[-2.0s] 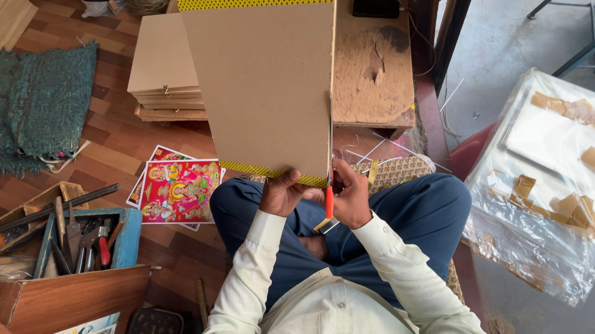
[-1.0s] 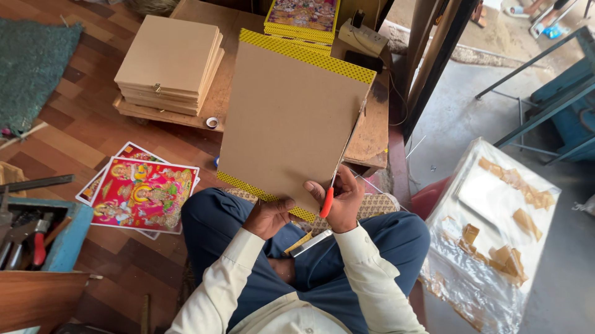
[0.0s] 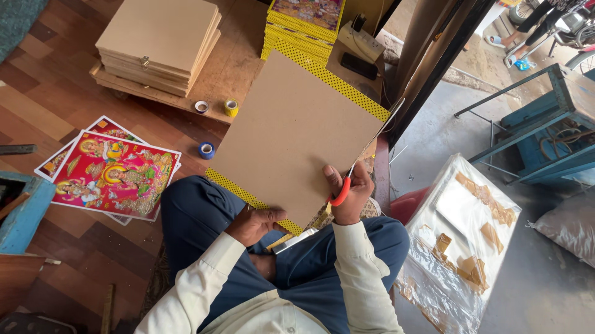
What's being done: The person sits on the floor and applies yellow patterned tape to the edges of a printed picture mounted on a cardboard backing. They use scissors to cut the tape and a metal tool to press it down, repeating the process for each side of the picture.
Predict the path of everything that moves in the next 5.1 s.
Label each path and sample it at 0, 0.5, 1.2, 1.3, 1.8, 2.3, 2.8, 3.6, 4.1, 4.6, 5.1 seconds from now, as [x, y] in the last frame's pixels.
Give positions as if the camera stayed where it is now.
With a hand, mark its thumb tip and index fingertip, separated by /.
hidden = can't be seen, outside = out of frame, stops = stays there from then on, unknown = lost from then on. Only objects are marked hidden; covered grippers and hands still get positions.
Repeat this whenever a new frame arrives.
cardboard-backed deity picture with yellow edges: [296, 137] [259, 130] [337, 107] [342, 110] [292, 126] [300, 129] stops
orange-handled scissors: [354, 169] [309, 213] [290, 240] stops
yellow patterned tape roll: [231, 109] [231, 109] [231, 109] [231, 109] [230, 113] [275, 151] [295, 184] [253, 172] [244, 171] stops
left hand: [282, 213]/[286, 199] [257, 181]/[260, 173] [348, 186]/[336, 163] [329, 177]/[324, 147] [238, 130]/[232, 113] [269, 164]/[269, 157] [286, 197]/[290, 189] [267, 184]/[252, 182] [252, 175]/[241, 173] [249, 172]/[246, 171] [251, 173]/[246, 171]
right hand: [326, 168]/[336, 163] [299, 232]/[315, 211] [325, 162]/[333, 148] [337, 156]/[336, 149] [308, 166]/[301, 167] [296, 192]/[295, 185] [307, 189]/[300, 185] [333, 176]/[334, 179] [344, 178]/[343, 183] stops

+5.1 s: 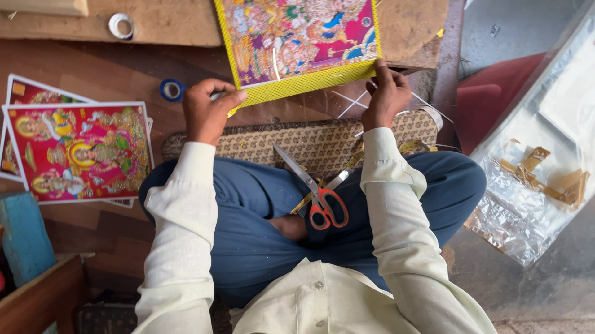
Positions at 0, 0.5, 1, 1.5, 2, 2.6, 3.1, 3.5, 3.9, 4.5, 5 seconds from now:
orange-handled scissors: [315, 190] [315, 190] [315, 190] [315, 190] [315, 190] [315, 190] [315, 190] [310, 182] [292, 183] [278, 136] [275, 136]
yellow patterned tape roll: [225, 102] [227, 98] [227, 95] [227, 97] [231, 92] [241, 90] [245, 88] [250, 88] stops
left hand: [244, 95]/[237, 92] [247, 88]/[238, 87] [246, 85]/[237, 86] [243, 88]/[238, 87] [249, 80]/[246, 78] [252, 78]/[252, 77] [254, 70]/[256, 73] [262, 68]/[263, 70] [263, 66]/[262, 74] [262, 67]/[265, 73] [257, 68]/[260, 74]
right hand: [383, 63]/[384, 70] [385, 58]/[387, 53] [385, 58]/[388, 53] [385, 58]/[385, 53] [324, 72]/[327, 52] [355, 83]/[375, 39] [343, 127]/[334, 121] [321, 201]/[325, 180] [300, 190]/[292, 180] [278, 140]/[279, 128] [275, 145]/[278, 130]

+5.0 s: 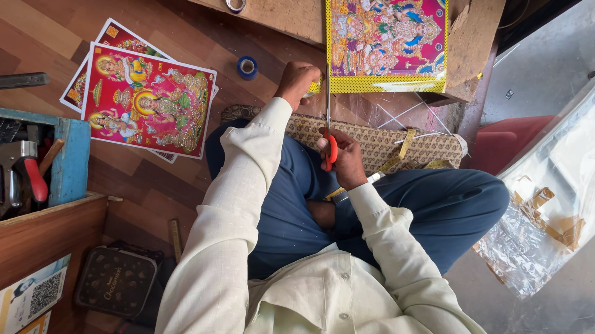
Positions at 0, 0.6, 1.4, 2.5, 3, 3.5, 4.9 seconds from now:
cardboard-backed deity picture with yellow edges: [387, 38] [387, 38] [430, 27] [359, 84] [357, 86] [351, 82] [364, 80]
orange-handled scissors: [328, 130] [338, 154] stops
yellow patterned tape roll: [311, 88] [294, 16] [300, 16] [289, 10] stops
left hand: [317, 74]/[317, 80] [297, 22]/outside [342, 51]/[298, 3] [308, 46]/[307, 48] [304, 48]/[298, 60] [311, 41]/[305, 60] [350, 80]/[357, 78]
right hand: [320, 140]/[320, 131] [370, 105]/[365, 98] [445, 85]/[454, 63] [432, 82]/[427, 87] [431, 88]/[427, 94] [371, 83]/[387, 58] [369, 92]/[371, 76]

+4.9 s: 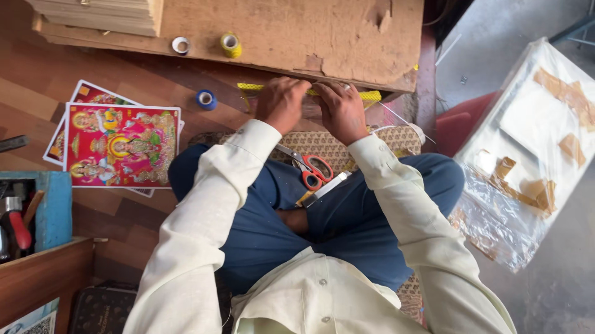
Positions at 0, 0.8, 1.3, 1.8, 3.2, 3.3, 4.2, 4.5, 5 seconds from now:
cardboard-backed deity picture with yellow edges: [311, 91] [309, 93] [310, 96] [312, 97] [331, 69] [325, 66] [308, 56] stops
yellow patterned tape roll: [231, 45] [231, 45] [231, 45] [231, 45] [232, 45] [232, 45] [312, 118] [312, 126] [314, 126]
left hand: [299, 94]/[305, 90] [262, 86]/[251, 71] [264, 72]/[240, 63] [239, 62]/[248, 59] [247, 61]/[232, 37] [248, 58]/[230, 31] [310, 132]/[312, 117] [312, 139]/[309, 127] [320, 135]/[306, 132]
right hand: [318, 100]/[315, 86] [369, 92]/[374, 82] [361, 77]/[373, 79] [385, 75]/[372, 78] [393, 99]/[384, 102] [385, 95]/[376, 96] [338, 118]/[328, 112] [324, 129]/[323, 124] [326, 120]/[326, 123]

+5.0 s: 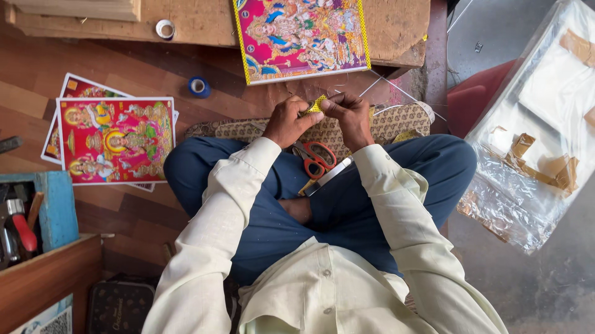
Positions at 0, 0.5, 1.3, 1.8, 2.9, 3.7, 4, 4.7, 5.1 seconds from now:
yellow patterned tape roll: [314, 108] [238, 104] [235, 104] [351, 181] [432, 227] [390, 216] [363, 161] [238, 100] [238, 104]
left hand: [321, 117]/[306, 115] [256, 103]/[235, 110] [248, 93]/[245, 90] [355, 183]/[362, 166] [400, 111]/[409, 101] [361, 134]/[368, 119] [355, 165]/[371, 142] [256, 99]/[242, 99] [252, 98]/[244, 96]
right hand: [326, 101]/[327, 104] [371, 74]/[369, 81] [390, 64]/[387, 73] [517, 88]/[530, 85] [494, 225]/[524, 227] [512, 192]/[539, 210] [528, 155]/[561, 164] [372, 74]/[371, 81] [374, 80]/[374, 87]

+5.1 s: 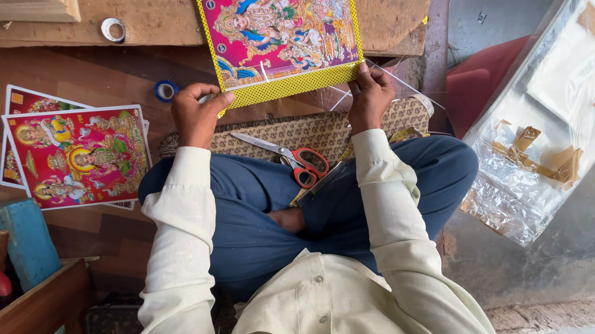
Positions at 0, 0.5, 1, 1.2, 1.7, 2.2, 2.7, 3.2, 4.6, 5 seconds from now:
orange-handled scissors: [290, 156] [290, 156] [290, 156] [290, 156] [290, 156] [290, 156] [290, 156] [290, 156] [280, 161] [259, 142]
yellow patterned tape roll: [215, 104] [214, 103] [216, 104] [219, 105] [221, 100] [222, 96] [221, 97] [234, 97] [247, 79] [254, 80]
left hand: [229, 95]/[220, 93] [230, 93]/[223, 92] [230, 94]/[223, 93] [234, 96]/[225, 91] [234, 89]/[227, 88] [234, 86]/[226, 85] [226, 88]/[226, 88] [240, 83]/[241, 84] [252, 62]/[253, 66] [257, 64]/[258, 66]
right hand: [366, 63]/[366, 72] [367, 65]/[366, 72] [364, 63]/[363, 70] [367, 60]/[374, 61] [371, 58]/[372, 51] [372, 57]/[372, 52] [372, 56]/[371, 54] [301, 63]/[314, 58] [287, 152]/[280, 153] [275, 134]/[270, 129]

